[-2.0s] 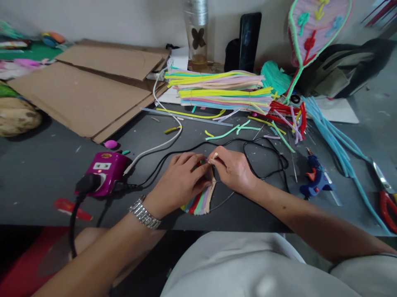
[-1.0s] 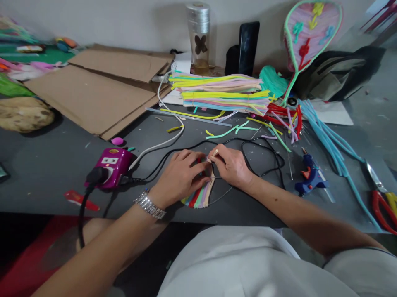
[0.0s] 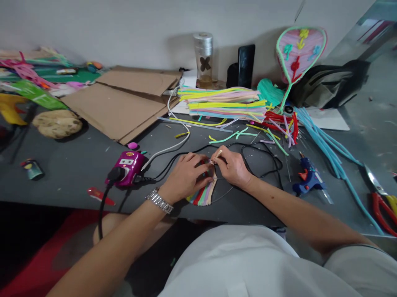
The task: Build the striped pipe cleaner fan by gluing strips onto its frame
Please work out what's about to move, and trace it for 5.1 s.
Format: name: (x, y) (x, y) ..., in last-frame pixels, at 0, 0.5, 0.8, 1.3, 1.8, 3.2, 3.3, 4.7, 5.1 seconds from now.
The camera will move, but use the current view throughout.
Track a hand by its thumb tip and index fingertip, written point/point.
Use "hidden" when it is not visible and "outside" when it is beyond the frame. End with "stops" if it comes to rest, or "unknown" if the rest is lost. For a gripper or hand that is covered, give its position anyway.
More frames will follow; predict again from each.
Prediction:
striped pipe cleaner fan on a wire frame: (204, 189) (205, 188) (205, 186) (207, 185) (205, 182) (197, 171) (198, 172) (216, 167) (214, 167)
thin wooden stick: (219, 153) (224, 150) (221, 151) (230, 145) (245, 156) stops
left hand: (210, 178)/(212, 168) (212, 178)/(212, 167) (213, 179)/(210, 167) (209, 173)/(210, 164) (200, 163)/(204, 159) (139, 158)/(174, 147) (155, 163)/(173, 148) (209, 149)/(210, 143) (208, 149)/(209, 143)
right hand: (215, 156)/(215, 160) (219, 151)/(220, 155) (218, 154)/(218, 156) (232, 151)/(232, 151) (243, 168)/(245, 167) (241, 190)/(239, 191) (240, 192)/(238, 192) (236, 161)/(242, 167) (239, 153)/(238, 165)

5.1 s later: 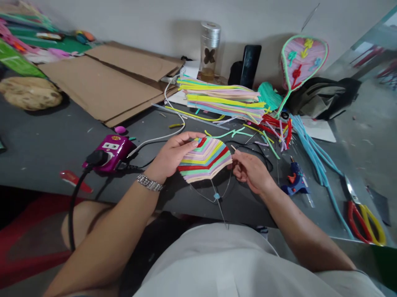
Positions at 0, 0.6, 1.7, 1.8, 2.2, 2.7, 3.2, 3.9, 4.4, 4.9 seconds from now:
left hand: (202, 143)/(204, 138) (201, 143)/(204, 138) (205, 147)/(209, 143) (206, 147)/(209, 143) (206, 147)/(209, 143) (205, 144)/(209, 143) (194, 134)/(207, 140) stops
right hand: (233, 151)/(231, 163) (223, 163)/(229, 170) (217, 177)/(217, 174) (216, 180)/(213, 175) (214, 180)/(215, 179) (215, 176)/(220, 181) (238, 154)/(229, 168) (230, 194)/(218, 193) (221, 191)/(211, 187) (217, 186)/(211, 180)

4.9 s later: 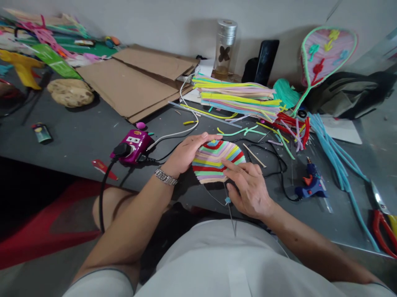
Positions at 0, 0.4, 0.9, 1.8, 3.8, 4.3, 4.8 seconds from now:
striped pipe cleaner fan on a wire frame: (219, 164) (219, 164) (214, 161) stops
left hand: (209, 132)/(222, 138) (209, 132)/(221, 138) (207, 130)/(213, 131) (256, 250)/(254, 252) (194, 219)/(190, 227) unknown
right hand: (229, 182)/(223, 176) (231, 183)/(225, 178) (249, 169)/(243, 160) (341, 288)/(250, 242) unknown

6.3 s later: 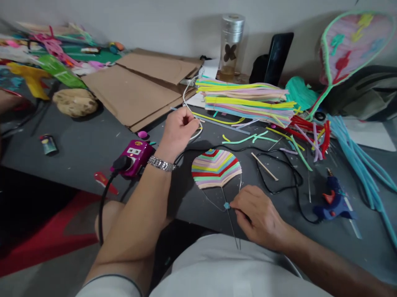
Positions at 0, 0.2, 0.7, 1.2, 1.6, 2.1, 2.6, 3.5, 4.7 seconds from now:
left hand: (199, 123)/(192, 128) (201, 122)/(194, 126) (195, 116)/(187, 122) (200, 116)/(192, 121) (195, 113)/(182, 119) (197, 108)/(183, 118) (199, 108)/(187, 118) (200, 111)/(187, 120) (200, 117)/(190, 118)
right hand: (240, 208)/(232, 212) (240, 207)/(232, 211) (243, 203)/(234, 206) (243, 198)/(239, 200) (248, 194)/(252, 205) (249, 192)/(250, 198) (254, 200)/(256, 204) (261, 194)/(260, 203) (249, 192)/(256, 199)

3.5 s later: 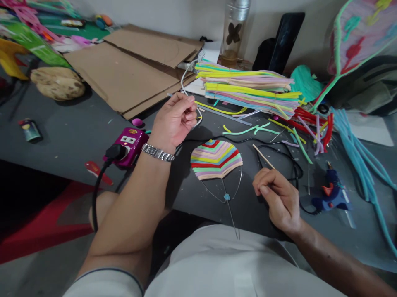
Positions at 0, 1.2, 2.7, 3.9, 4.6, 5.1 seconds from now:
left hand: (201, 97)/(186, 106) (200, 104)/(190, 104) (210, 110)/(203, 111) (196, 105)/(197, 102) (199, 99)/(196, 105) (200, 100)/(195, 105)
right hand: (263, 185)/(262, 194) (250, 183)/(257, 190) (252, 181)/(253, 182) (303, 119)/(299, 118) (292, 116)/(289, 116) (290, 113)/(293, 117)

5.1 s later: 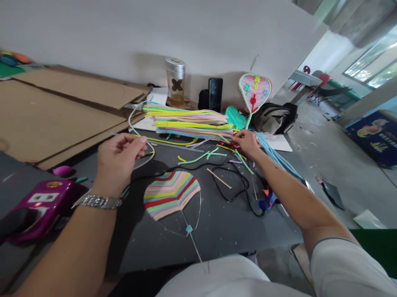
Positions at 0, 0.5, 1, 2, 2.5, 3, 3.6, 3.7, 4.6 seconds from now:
left hand: (147, 140)/(143, 144) (149, 142)/(143, 145) (161, 151)/(159, 158) (164, 170)/(166, 169) (169, 185)/(168, 173) (170, 188)/(168, 175) (165, 185)/(168, 175) (165, 185)/(168, 175) (173, 187)/(169, 175)
right hand: (231, 138)/(233, 141) (235, 136)/(234, 137) (223, 137)/(221, 138) (203, 215)/(183, 208) (205, 217)/(182, 209) stops

